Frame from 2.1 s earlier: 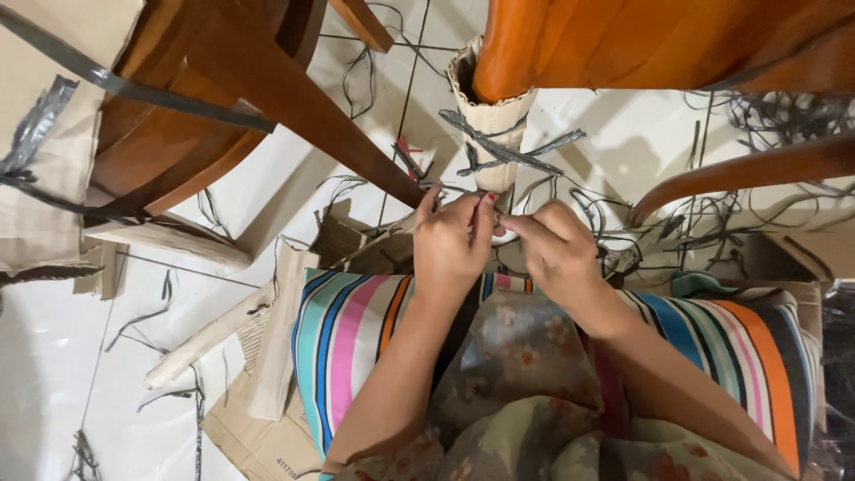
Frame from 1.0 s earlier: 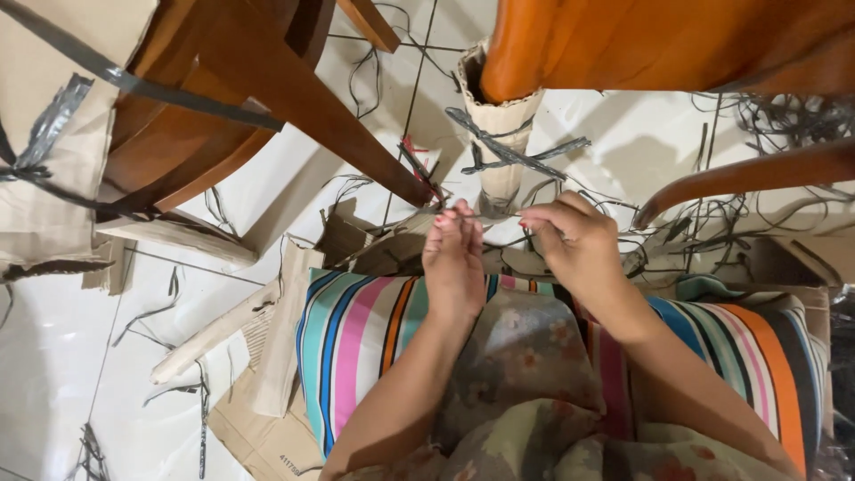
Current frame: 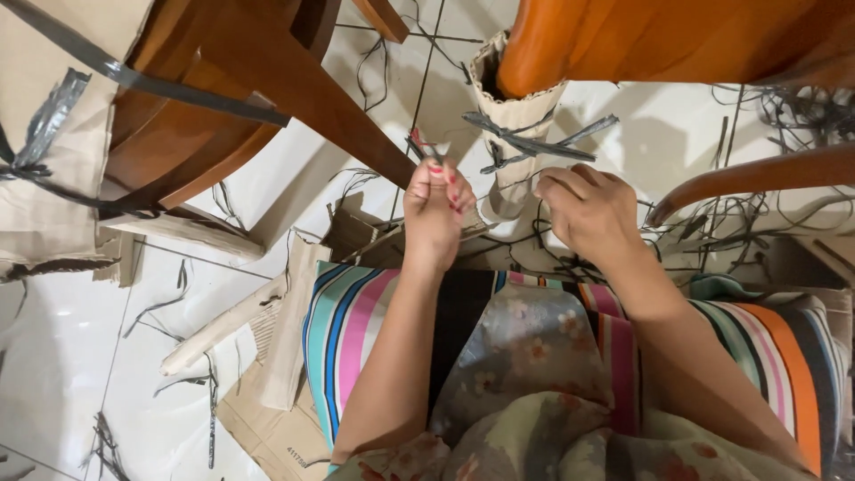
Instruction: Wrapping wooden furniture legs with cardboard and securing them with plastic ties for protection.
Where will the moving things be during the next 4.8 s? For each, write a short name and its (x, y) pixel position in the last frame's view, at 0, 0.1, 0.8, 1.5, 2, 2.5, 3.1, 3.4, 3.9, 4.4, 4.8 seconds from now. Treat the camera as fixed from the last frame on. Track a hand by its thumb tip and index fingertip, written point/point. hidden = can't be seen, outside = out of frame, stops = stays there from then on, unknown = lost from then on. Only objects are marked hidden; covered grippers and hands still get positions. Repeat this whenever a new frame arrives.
black plastic tie: (514, 184) (516, 181) (526, 181) (531, 194) (533, 197) (538, 197) (520, 195) (519, 205) (513, 198) (512, 192) (507, 192)
left hand: (434, 164)/(447, 182) (467, 175)/(481, 202) (503, 200)/(507, 194) (526, 206)/(523, 192) (525, 200)/(529, 187) (528, 207)/(526, 191) (521, 202)/(519, 191) (516, 205)/(512, 194) (517, 212)/(514, 198) (513, 212)/(515, 198) (509, 205)/(503, 188)
right hand: (560, 187)/(546, 193) (560, 186)/(543, 194) (554, 187)/(542, 200) (537, 201)/(545, 202) (532, 211)/(538, 210) (554, 197)/(550, 193) (529, 205)/(530, 184) (527, 219)/(523, 213) (523, 195)/(519, 191) (525, 195)/(515, 188) (523, 208)/(515, 194)

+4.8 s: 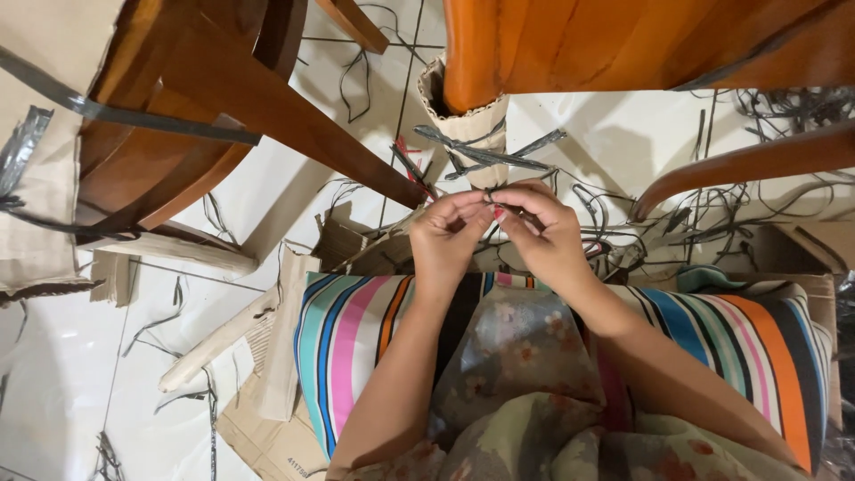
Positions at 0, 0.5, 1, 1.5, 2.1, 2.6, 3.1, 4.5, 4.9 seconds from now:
black plastic tie: (488, 196) (492, 201) (487, 194) (491, 189) (507, 190) stops
black plastic tie: hidden hidden hidden hidden hidden (524, 230) (515, 233) (492, 233) (497, 229)
left hand: (489, 209)/(483, 193) (494, 208)/(489, 203) (462, 197)/(470, 200) (453, 191)/(457, 192) (550, 350)/(548, 338) (522, 322)/(523, 308) (467, 255)/(452, 234) (454, 231)/(458, 234) (488, 237)/(483, 238)
right hand: (503, 212)/(494, 198) (500, 207)/(495, 198) (507, 199)/(508, 194) (531, 181)/(535, 179) (559, 242)/(548, 234) (570, 216)/(567, 216) (601, 165)/(613, 168) (516, 215)/(511, 206) (527, 234)/(506, 229)

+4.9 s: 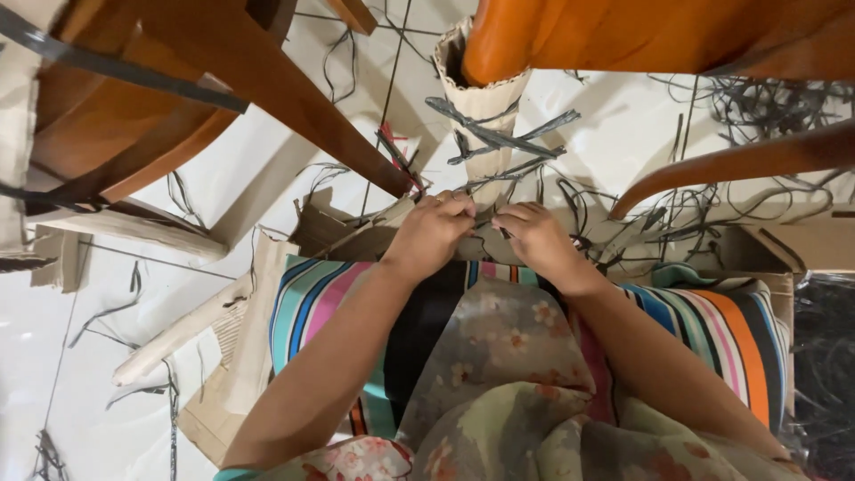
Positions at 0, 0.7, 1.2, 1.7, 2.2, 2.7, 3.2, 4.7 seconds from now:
black plastic tie: (484, 218) (489, 215) (485, 211) (474, 202) (480, 201) (475, 205) (473, 206) (506, 210)
left hand: (475, 225)/(469, 226) (480, 220)/(490, 221) (481, 215)/(484, 224) (476, 208)/(480, 201) (471, 215)/(481, 213) (474, 200)/(473, 195) (473, 208)/(465, 206) (497, 203)/(492, 201)
right hand: (512, 224)/(492, 219) (488, 234)/(476, 230) (483, 216)/(487, 204) (485, 204)/(479, 208) (486, 210)/(484, 214) (488, 215)/(481, 217) (488, 216)/(486, 213) (527, 177)/(529, 179)

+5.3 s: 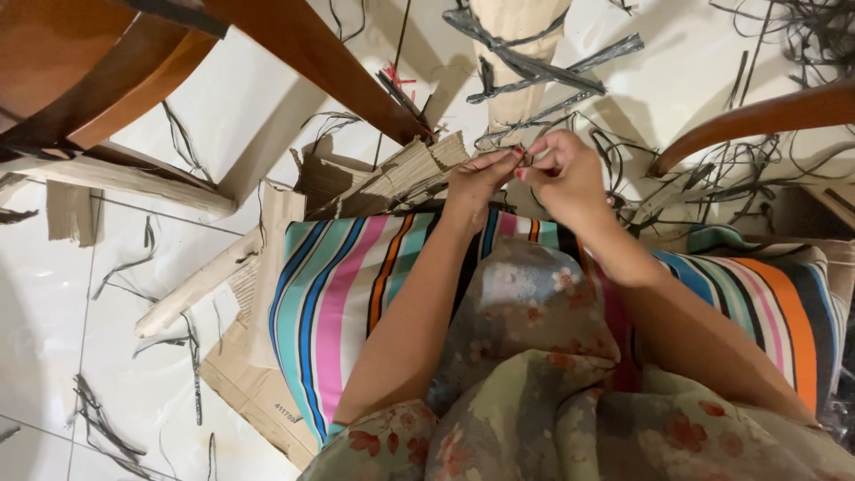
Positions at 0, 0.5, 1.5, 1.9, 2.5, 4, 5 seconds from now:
right hand: (526, 174)/(528, 154) (536, 160)/(527, 144) (572, 143)/(564, 134) (528, 173)/(528, 152) (519, 154)/(525, 150) (517, 157)/(514, 151) (527, 158)/(518, 150)

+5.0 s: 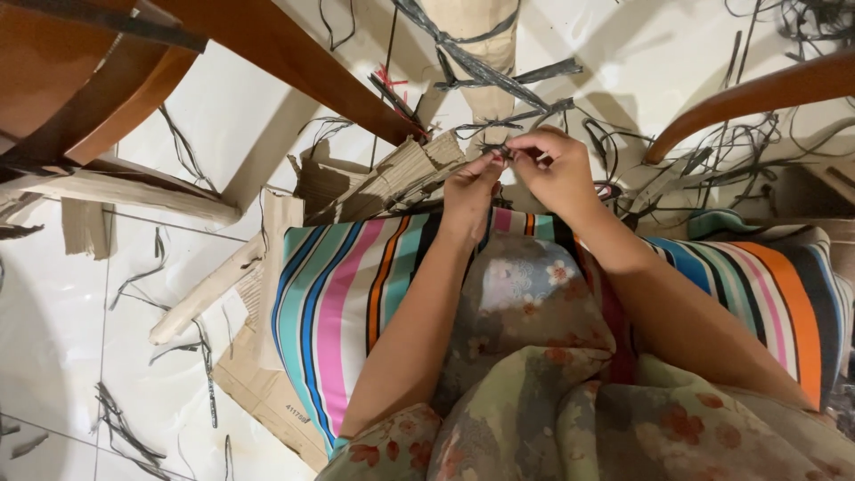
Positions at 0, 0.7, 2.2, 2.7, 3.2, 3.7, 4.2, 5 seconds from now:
left hand: (503, 160)/(497, 153) (495, 162)/(497, 147) (520, 254)/(523, 251) (556, 230)/(532, 200) (552, 195)/(567, 210) (559, 207)/(577, 218) (563, 242)/(559, 240) (490, 278)/(473, 246)
right hand: (516, 153)/(507, 145) (515, 142)/(510, 145) (543, 182)/(545, 179) (603, 183)/(588, 178) (634, 203)/(632, 212) (732, 170)/(739, 186) (612, 215)/(563, 202) (558, 237)/(540, 235)

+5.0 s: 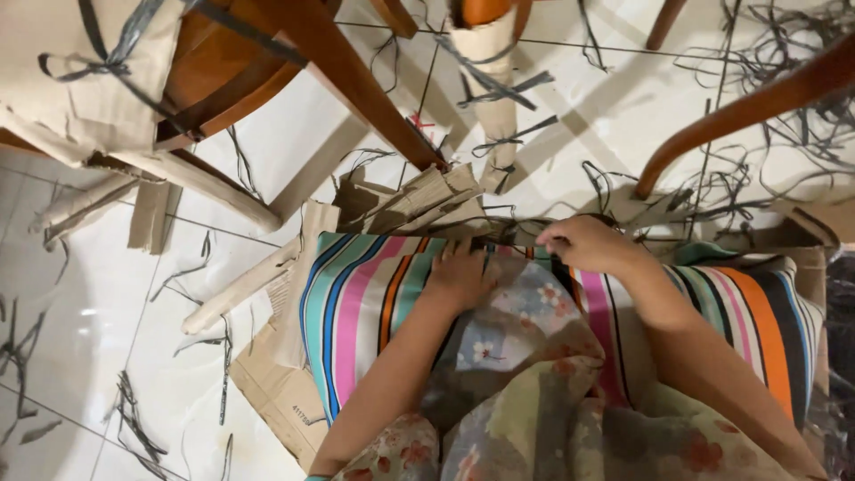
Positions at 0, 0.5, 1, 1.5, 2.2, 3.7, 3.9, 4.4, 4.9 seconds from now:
flat cardboard strip: (461, 224) (443, 226) (451, 218) (562, 154) (631, 182) outside (841, 63) (793, 69) (763, 59)
left hand: (495, 280)/(482, 255) (502, 304)/(493, 304) (512, 303)/(506, 308) (538, 267)/(557, 258) (553, 198)/(564, 194) (565, 261)/(587, 245) (562, 272)/(588, 257) (545, 190)/(507, 125) (519, 158)/(472, 95)
right hand: (555, 244)/(540, 245) (483, 238)/(484, 227) (507, 211)/(506, 203) (660, 150)/(656, 148) (738, 177)/(740, 167) (797, 99)/(833, 82) (770, 103)/(806, 66) (760, 105)/(768, 100) (736, 104)/(721, 120)

